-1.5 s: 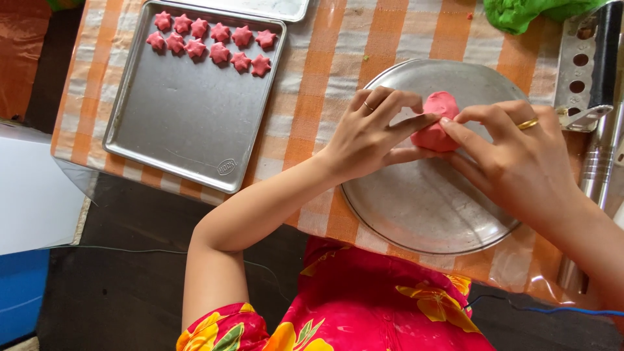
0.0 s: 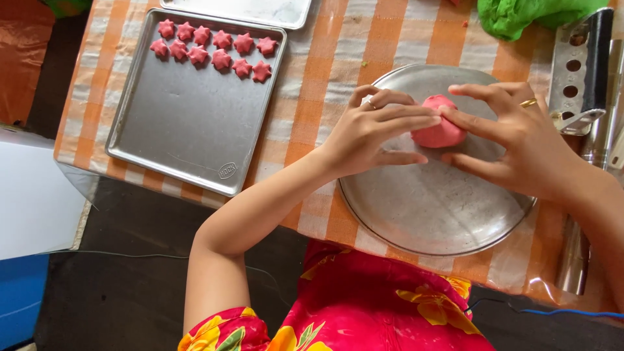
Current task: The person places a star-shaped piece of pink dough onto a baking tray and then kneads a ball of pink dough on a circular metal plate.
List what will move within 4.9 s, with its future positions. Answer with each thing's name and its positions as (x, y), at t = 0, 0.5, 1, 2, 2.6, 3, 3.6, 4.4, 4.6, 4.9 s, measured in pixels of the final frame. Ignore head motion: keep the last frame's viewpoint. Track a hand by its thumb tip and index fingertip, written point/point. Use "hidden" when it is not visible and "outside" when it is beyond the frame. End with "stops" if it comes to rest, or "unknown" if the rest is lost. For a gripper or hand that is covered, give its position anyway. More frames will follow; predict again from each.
small ball of pink dough: (438, 122) (438, 121) (432, 115) (443, 106) (447, 89) (446, 160) (428, 127) (448, 158) (446, 182) (442, 217)
round metal plate: (439, 160) (439, 160) (439, 160) (439, 160) (439, 160) (439, 160) (438, 159) (441, 195) (445, 191) (445, 191)
left hand: (428, 158)/(436, 120) (425, 148)/(434, 110) (425, 136)/(421, 99) (407, 112)/(414, 76) (406, 111)/(415, 74) (407, 112)/(416, 73) (406, 105)/(415, 68) (433, 125)/(432, 91) (416, 116)/(430, 94) (430, 124)/(426, 92)
right hand: (447, 160)/(438, 114) (451, 142)/(437, 109) (427, 154)/(420, 113) (482, 69)/(480, 73) (421, 113)/(439, 71) (437, 191)/(434, 122) (397, 140)/(409, 77) (438, 152)/(433, 119) (366, 187)/(388, 133) (430, 238)/(413, 231)

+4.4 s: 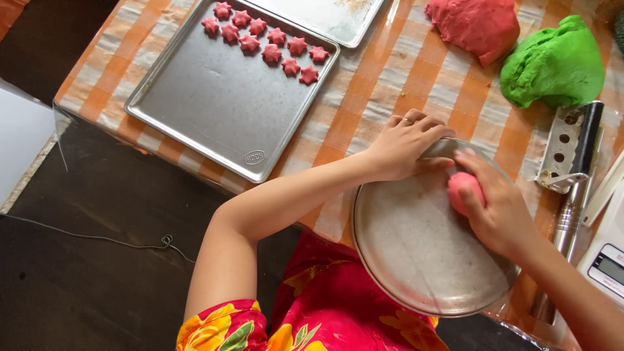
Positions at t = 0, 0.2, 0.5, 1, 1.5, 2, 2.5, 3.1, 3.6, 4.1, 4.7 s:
small ball of pink dough: (466, 193) (460, 213) (452, 243) (448, 224) (445, 204) (450, 239) (460, 227) (470, 214) (434, 248) (468, 206) (461, 180)
round metal plate: (439, 227) (441, 225) (442, 224) (442, 223) (443, 225) (440, 224) (440, 224) (441, 226) (441, 224) (453, 193) (459, 193)
left hand: (453, 163)/(454, 135) (435, 153)/(450, 137) (449, 162)/(449, 135) (449, 160)/(446, 134) (437, 150)/(449, 130) (450, 158)/(445, 132) (447, 156)/(443, 132) (449, 152)/(446, 135) (443, 149)/(443, 135) (432, 133)/(436, 116) (446, 152)/(455, 133)
right hand: (462, 185)/(456, 157) (387, 204)/(421, 160) (436, 261)/(425, 251) (380, 263)/(387, 221) (419, 201)/(438, 153) (452, 268)/(436, 239) (403, 221)/(410, 199) (479, 202)/(480, 161) (388, 305)/(396, 249) (448, 232)/(479, 154) (448, 221)/(468, 153)

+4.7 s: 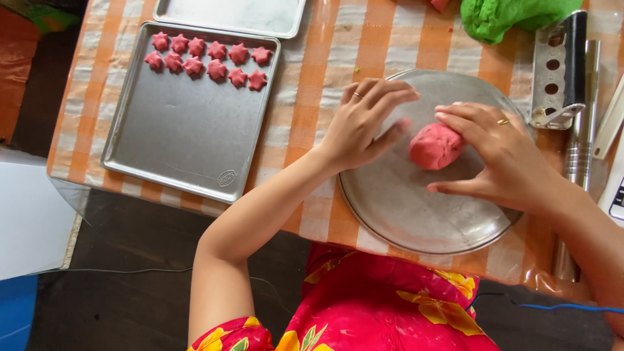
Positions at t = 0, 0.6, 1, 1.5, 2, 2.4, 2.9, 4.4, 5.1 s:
left hand: (408, 122)/(416, 98) (420, 151)/(429, 106) (429, 171)/(428, 117) (427, 161)/(436, 127) (431, 163)/(430, 108) (435, 153)/(442, 154) (431, 168)/(438, 143) (425, 146)/(431, 141) (431, 166)/(434, 135)
right hand: (434, 193)/(438, 115) (435, 166)/(460, 124) (444, 163)/(443, 121) (455, 169)/(461, 115) (438, 163)/(440, 143) (476, 138)/(483, 112) (443, 174)/(444, 162) (461, 174)/(466, 120) (445, 170)/(456, 123)

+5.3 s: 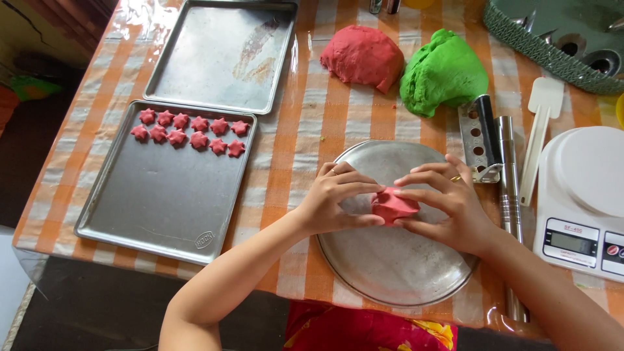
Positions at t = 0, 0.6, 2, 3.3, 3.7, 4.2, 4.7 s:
left hand: (383, 223)/(382, 191) (379, 216)/(380, 193) (389, 218)/(388, 191) (388, 219)/(392, 199) (389, 223)/(392, 196) (387, 214)/(391, 192) (390, 243)/(385, 174)
right hand: (394, 221)/(396, 197) (395, 220)/(392, 201) (393, 228)/(392, 191) (397, 218)/(402, 207) (395, 225)/(404, 207) (412, 214)/(414, 203) (397, 242)/(399, 181)

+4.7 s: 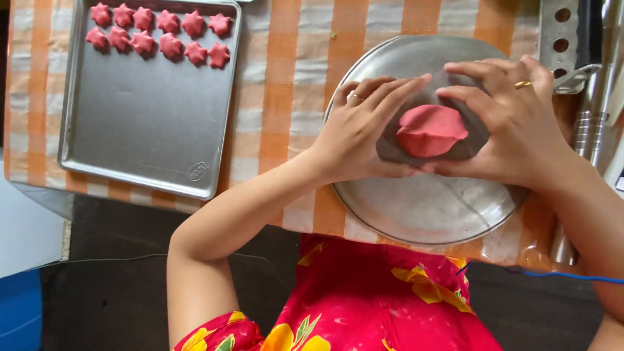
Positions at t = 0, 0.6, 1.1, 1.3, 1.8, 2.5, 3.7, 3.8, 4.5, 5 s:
small ball of pink dough: (431, 131) (451, 127) (453, 161) (453, 161) (434, 163) (462, 154) (410, 173) (430, 176) (449, 130) (442, 140)
left hand: (419, 174)/(423, 83) (427, 171)/(424, 85) (428, 164)/(430, 99) (403, 129)/(424, 96) (378, 119)/(413, 82) (382, 117)/(406, 60) (394, 114)/(402, 56) (388, 108)/(405, 56) (392, 112)/(409, 60) (390, 116)/(406, 57)
right hand: (429, 173)/(441, 93) (448, 165)/(466, 102) (496, 118)/(481, 96) (488, 178)/(475, 118) (378, 220)/(383, 154) (475, 141)/(462, 113) (406, 207)/(397, 160) (426, 206)/(438, 145) (427, 137)/(419, 105) (415, 186)/(390, 167)

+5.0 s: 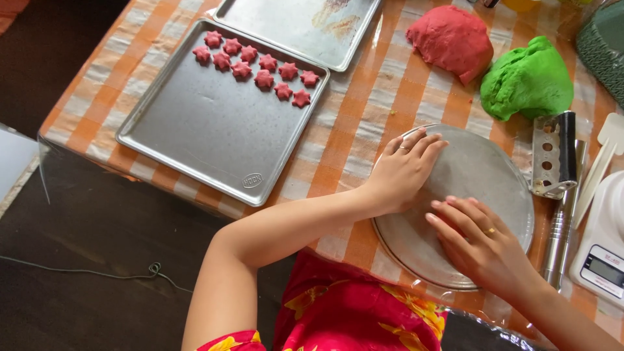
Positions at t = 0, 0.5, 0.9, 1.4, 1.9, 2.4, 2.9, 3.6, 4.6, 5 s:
small ball of pink dough: (469, 205) (463, 211) (473, 239) (481, 232) (489, 226) (497, 227) (505, 228) (459, 198) (481, 208) (476, 215)
right hand: (442, 236)/(429, 215) (445, 226)/(437, 196) (458, 262)/(463, 241) (423, 223)/(431, 200) (485, 243)/(481, 222) (431, 211)/(437, 195) (494, 241)/(528, 196) (436, 230)/(457, 171) (473, 219)/(466, 188) (433, 173)/(431, 150)

